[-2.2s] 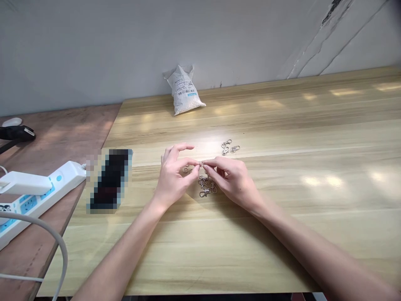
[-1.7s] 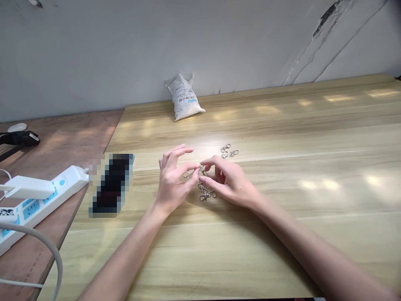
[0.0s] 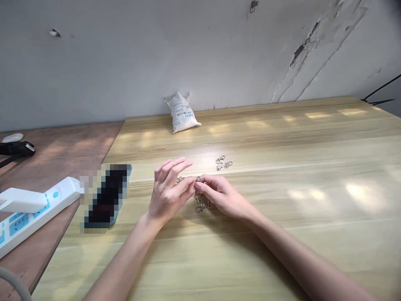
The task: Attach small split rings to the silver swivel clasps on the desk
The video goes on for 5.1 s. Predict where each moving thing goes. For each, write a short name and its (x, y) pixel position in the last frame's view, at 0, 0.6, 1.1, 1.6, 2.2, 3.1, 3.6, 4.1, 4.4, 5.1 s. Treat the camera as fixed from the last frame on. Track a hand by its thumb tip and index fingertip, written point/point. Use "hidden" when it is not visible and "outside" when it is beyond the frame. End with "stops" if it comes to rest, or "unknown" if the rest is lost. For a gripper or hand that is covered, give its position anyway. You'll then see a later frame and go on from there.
silver swivel clasp: (221, 159) (221, 159) (218, 161) (211, 167) (202, 181) (199, 179) (201, 180) (202, 183) (201, 183) (198, 190)
left hand: (191, 179)/(194, 181) (173, 180)/(176, 182) (175, 179)/(181, 179) (184, 178)/(189, 178) (197, 184)/(201, 185) (195, 181)/(198, 184) (196, 182)/(201, 183) (198, 185)/(201, 186) (197, 185)/(201, 187) (186, 175)/(188, 175)
right hand: (197, 183)/(200, 195) (207, 186)/(208, 188) (222, 159)/(219, 163) (214, 167)/(213, 170) (203, 180)/(205, 182) (202, 181)/(200, 182) (202, 180)/(202, 186) (204, 183)/(205, 189) (203, 185)/(204, 190) (201, 190)/(196, 191)

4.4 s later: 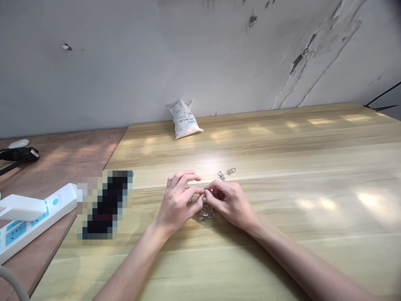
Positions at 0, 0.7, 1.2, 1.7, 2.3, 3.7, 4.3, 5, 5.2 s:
silver swivel clasp: (221, 176) (221, 176) (221, 176) (221, 176) (221, 176) (219, 182) (205, 184) (207, 189) (207, 192)
left hand: (200, 192)/(204, 195) (189, 182)/(191, 183) (194, 187)/(198, 187) (187, 183)/(193, 184) (197, 189)/(201, 190) (187, 186)/(192, 188) (202, 188)/(203, 188) (204, 194)/(205, 195) (202, 194)/(203, 197)
right hand: (207, 193)/(208, 199) (205, 198)/(200, 199) (208, 189)/(204, 192) (204, 195)/(199, 194) (208, 189)/(202, 188) (221, 181)/(223, 183) (205, 183)/(207, 189) (208, 185)/(209, 190) (206, 190)/(209, 194)

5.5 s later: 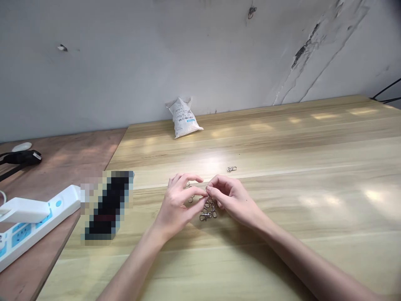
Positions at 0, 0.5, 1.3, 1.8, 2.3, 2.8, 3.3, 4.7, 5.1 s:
silver swivel clasp: (207, 193) (207, 196) (208, 192) (207, 189) (203, 188) (203, 188) (199, 185) hidden hidden
left hand: (203, 195)/(207, 197) (202, 193)/(205, 196) (201, 191)/(204, 194) (201, 191)/(205, 193) (199, 189)/(202, 191) (199, 185)/(202, 187) (195, 185)/(197, 189) (195, 186)/(199, 187) (183, 189)/(184, 191)
right hand: (206, 188)/(209, 195) (207, 188)/(212, 194) (211, 185)/(215, 187) (207, 189)/(214, 191) (207, 190)/(210, 194) (208, 195)/(211, 202) (202, 201)/(203, 195) (205, 202)/(204, 207) (219, 181)/(218, 180)

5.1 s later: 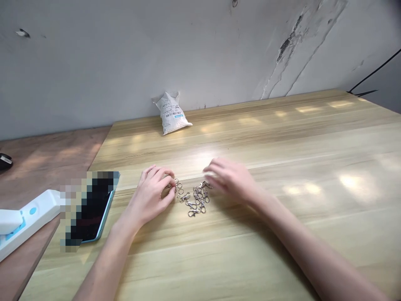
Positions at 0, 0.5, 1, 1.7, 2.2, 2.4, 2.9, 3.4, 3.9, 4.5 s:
silver swivel clasp: (216, 168) (213, 171) (214, 206) (215, 199) (217, 200) (216, 202) (209, 195) (203, 190) (200, 189) (198, 186)
left hand: (171, 187)/(173, 189) (175, 184)/(178, 187) (189, 189)/(192, 187) (189, 188)/(192, 190) (194, 191)/(197, 193) (207, 200)/(212, 201) (205, 196)/(207, 199) (200, 195)/(201, 195) (196, 191)/(198, 195) (195, 189)/(197, 192)
right hand: (207, 177)/(206, 176) (218, 170)/(216, 171) (209, 177)/(210, 180) (228, 199)/(227, 203) (228, 203)/(230, 205) (226, 204)/(229, 204) (215, 195)/(218, 193) (202, 193)/(195, 196) (201, 186)/(203, 194) (201, 184)/(202, 190)

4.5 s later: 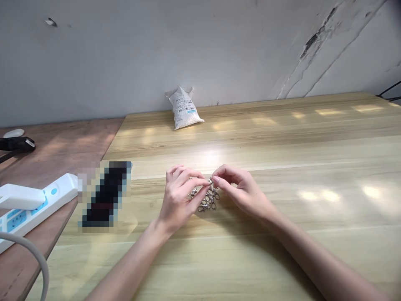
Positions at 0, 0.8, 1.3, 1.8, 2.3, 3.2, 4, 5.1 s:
left hand: (207, 184)/(209, 187) (206, 183)/(205, 186) (204, 184)/(207, 184) (200, 183)/(203, 185) (199, 182)/(201, 186) (200, 185)/(202, 188) (199, 187)/(204, 189) (199, 183)/(203, 186)
right hand: (215, 179)/(214, 186) (211, 183)/(209, 186) (210, 184)/(207, 186) (212, 181)/(209, 178) (220, 184)/(211, 182) (209, 183)/(207, 184) (212, 181)/(220, 195) (208, 187)/(206, 192)

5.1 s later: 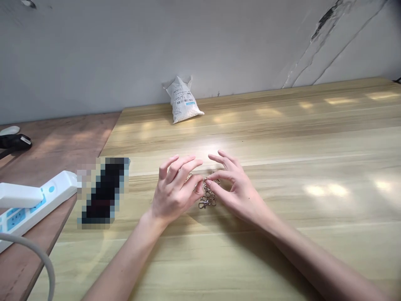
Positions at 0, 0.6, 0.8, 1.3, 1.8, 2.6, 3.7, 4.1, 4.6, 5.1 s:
bunch of silver swivel clasps: (208, 194) (208, 193) (209, 192) (208, 192) (208, 196) (209, 195) (217, 186) (216, 187) stops
bunch of small split rings: (189, 183) (189, 183) (185, 177) (187, 180) (187, 181) (191, 180) (192, 173) stops
left hand: (199, 179)/(203, 182) (178, 174)/(181, 176) (188, 177)/(189, 171) (187, 199)/(190, 178) (188, 194)/(193, 179) (188, 182)/(192, 185) (191, 179)/(194, 183) (193, 185)/(195, 186) (192, 179)/(193, 181) (193, 185)/(194, 188)
right hand: (208, 183)/(207, 188) (211, 179)/(206, 177) (200, 199)/(197, 178) (212, 211)/(206, 179) (203, 215)/(193, 184) (209, 185)/(213, 189) (216, 215)/(209, 216) (224, 186)/(223, 190) (213, 180)/(209, 185) (209, 186)/(207, 188)

